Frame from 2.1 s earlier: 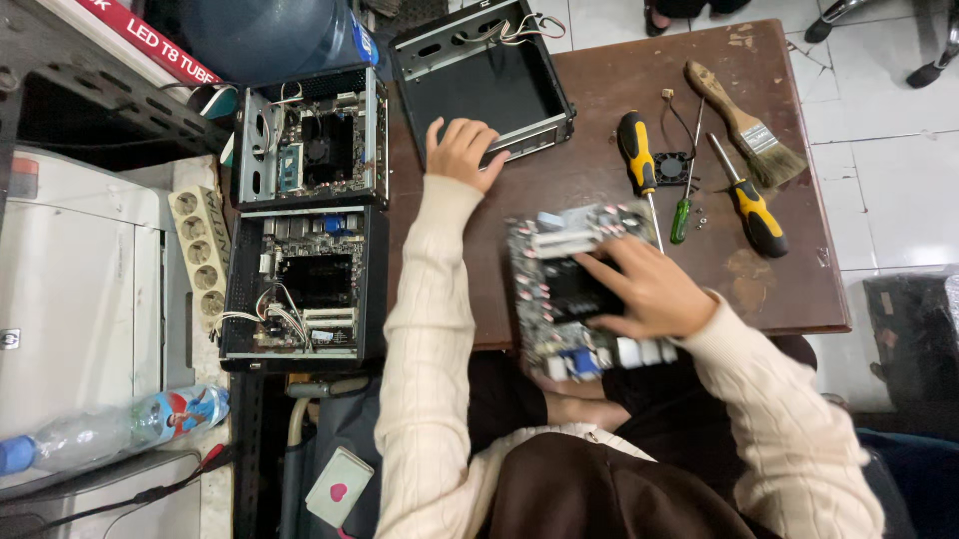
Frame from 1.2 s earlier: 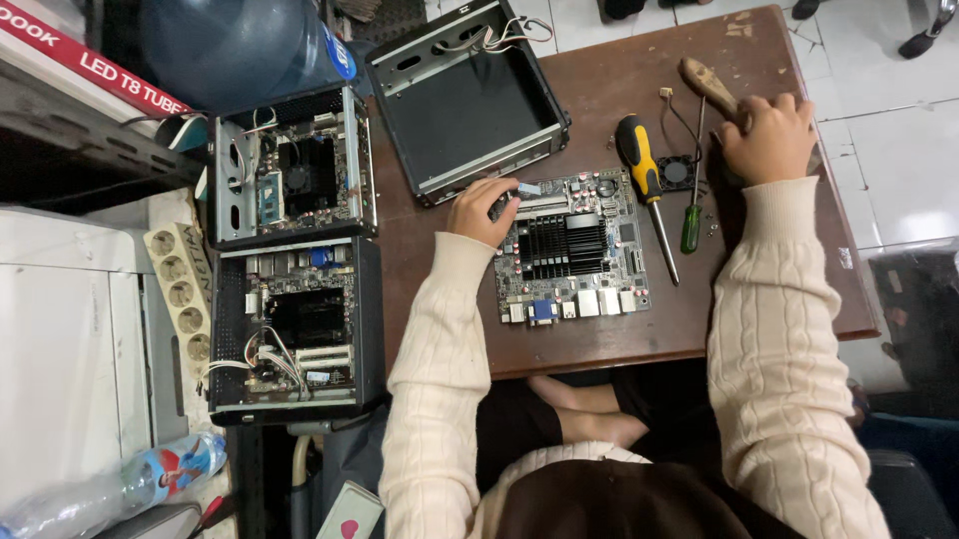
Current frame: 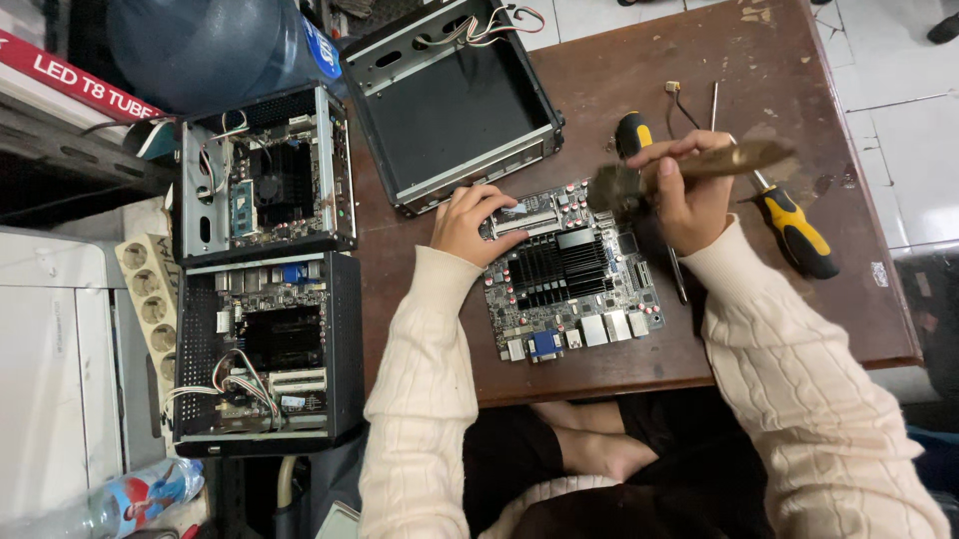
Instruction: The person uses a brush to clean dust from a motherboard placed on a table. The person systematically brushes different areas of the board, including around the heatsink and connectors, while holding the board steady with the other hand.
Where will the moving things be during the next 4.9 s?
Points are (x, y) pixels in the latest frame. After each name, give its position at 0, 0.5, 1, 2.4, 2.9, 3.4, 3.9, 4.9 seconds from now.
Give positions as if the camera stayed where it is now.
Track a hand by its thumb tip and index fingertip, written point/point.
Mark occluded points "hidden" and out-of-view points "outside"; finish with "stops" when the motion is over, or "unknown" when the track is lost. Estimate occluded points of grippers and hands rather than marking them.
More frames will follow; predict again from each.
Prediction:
wooden-handled paintbrush: (689, 169) (694, 172) (686, 175) (661, 185) (657, 184) (667, 184) (657, 191) (645, 221)
right hand: (670, 157)/(681, 152) (671, 161)/(675, 156) (660, 163)/(671, 164) (635, 190)/(628, 181) (630, 192)/(623, 180) (641, 188)/(628, 171) (634, 201)/(617, 179) (618, 222)/(623, 198)

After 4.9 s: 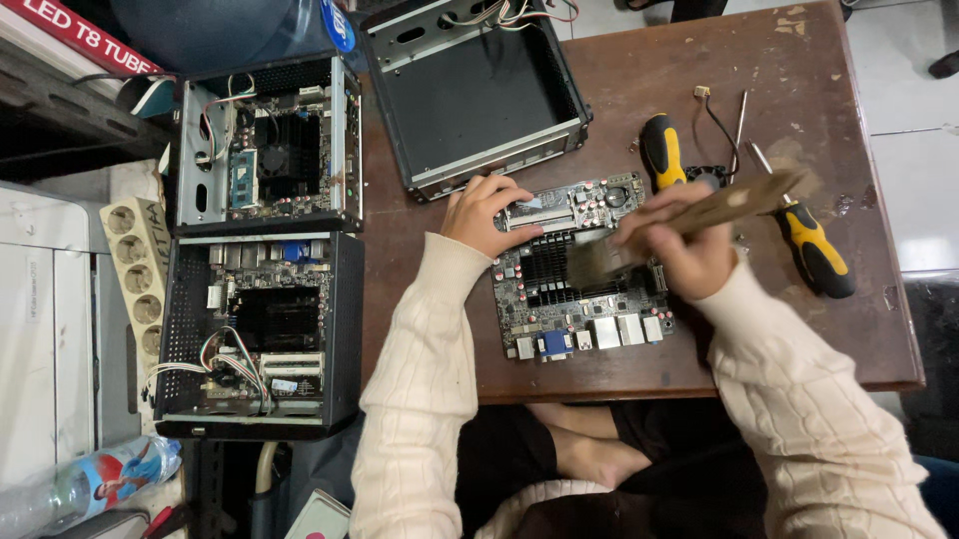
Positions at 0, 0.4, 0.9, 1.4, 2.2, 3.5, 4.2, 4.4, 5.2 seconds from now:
wooden-handled paintbrush: (682, 225) (713, 220) (725, 219) (717, 218) (688, 205) (668, 253) (663, 240) (656, 252) (671, 281)
right hand: (647, 224)/(654, 200) (683, 216)/(683, 198) (693, 215)/(699, 191) (664, 214)/(682, 203) (655, 202)/(652, 195) (619, 253)/(632, 259) (625, 258)/(639, 266) (612, 269)/(629, 280) (633, 314)/(623, 288)

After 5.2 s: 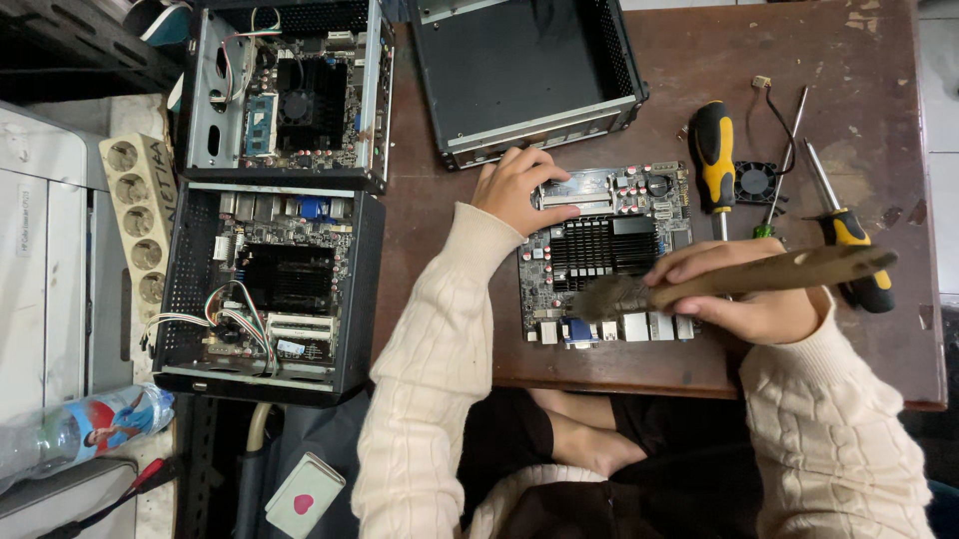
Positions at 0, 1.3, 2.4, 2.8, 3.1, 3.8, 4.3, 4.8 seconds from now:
wooden-handled paintbrush: (727, 280) (640, 310) (652, 315) (664, 311) (703, 267) (690, 243) (705, 231) (729, 235)
right hand: (679, 310)/(672, 282) (605, 316)/(609, 301) (616, 316)/(618, 299) (634, 310)/(636, 305) (664, 269)/(675, 242) (659, 246)/(644, 239) (666, 231)/(667, 219) (695, 235)/(696, 224)

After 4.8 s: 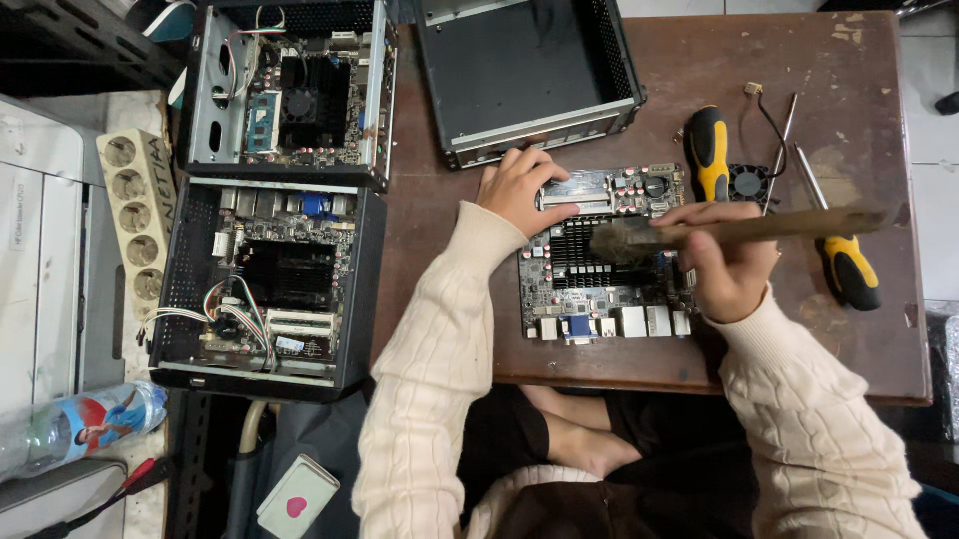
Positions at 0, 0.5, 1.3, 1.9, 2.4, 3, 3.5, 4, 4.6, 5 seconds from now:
wooden-handled paintbrush: (727, 232) (744, 219) (686, 222) (763, 213) (745, 234) (753, 202) (746, 225) (757, 221) (682, 253) (672, 271)
right hand: (695, 232)/(695, 222) (721, 220)/(714, 209) (672, 224)/(658, 212) (730, 212)/(745, 184) (718, 240)/(715, 212) (719, 199)/(735, 164) (725, 230)/(725, 208) (722, 219)/(733, 204) (648, 263)/(655, 247) (635, 280)/(648, 268)

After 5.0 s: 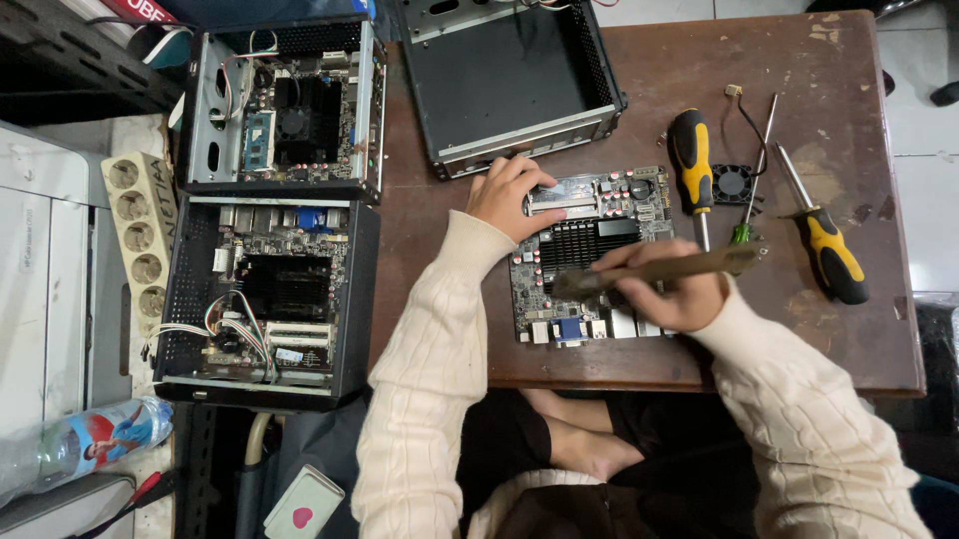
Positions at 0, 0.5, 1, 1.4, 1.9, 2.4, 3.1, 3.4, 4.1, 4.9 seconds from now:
wooden-handled paintbrush: (655, 271) (702, 229) (712, 233) (721, 240) (721, 246) (721, 235) (712, 238) (758, 221) (701, 231) (700, 231)
right hand: (619, 281)/(632, 269) (683, 236)/(685, 235) (673, 244)/(679, 236) (679, 246)/(688, 238) (678, 255)/(684, 251) (671, 251)/(676, 250) (669, 249)/(676, 249) (711, 233)/(714, 236) (653, 276)/(650, 246) (655, 280)/(646, 251)

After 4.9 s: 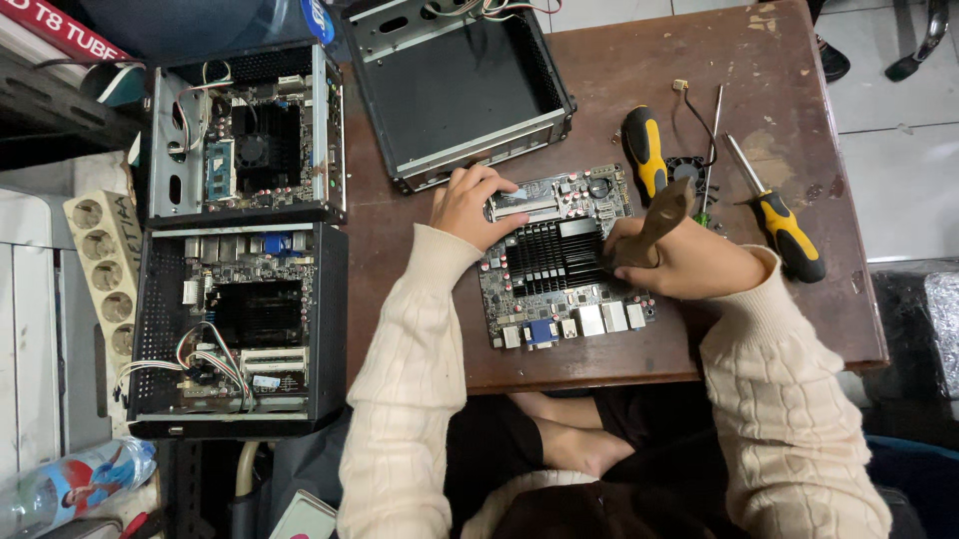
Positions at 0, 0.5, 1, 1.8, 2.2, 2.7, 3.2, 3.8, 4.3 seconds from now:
wooden-handled paintbrush: (655, 226) (714, 194) (702, 174) (677, 185) (666, 184) (671, 194) (630, 237) (662, 234) (640, 250)
right hand: (617, 277)/(606, 250) (630, 231)/(632, 212) (619, 198)/(633, 179) (631, 199)/(640, 178) (616, 205)/(621, 194) (618, 206)/(623, 183) (600, 264)/(578, 235) (610, 258)/(598, 241) (592, 268)/(583, 239)

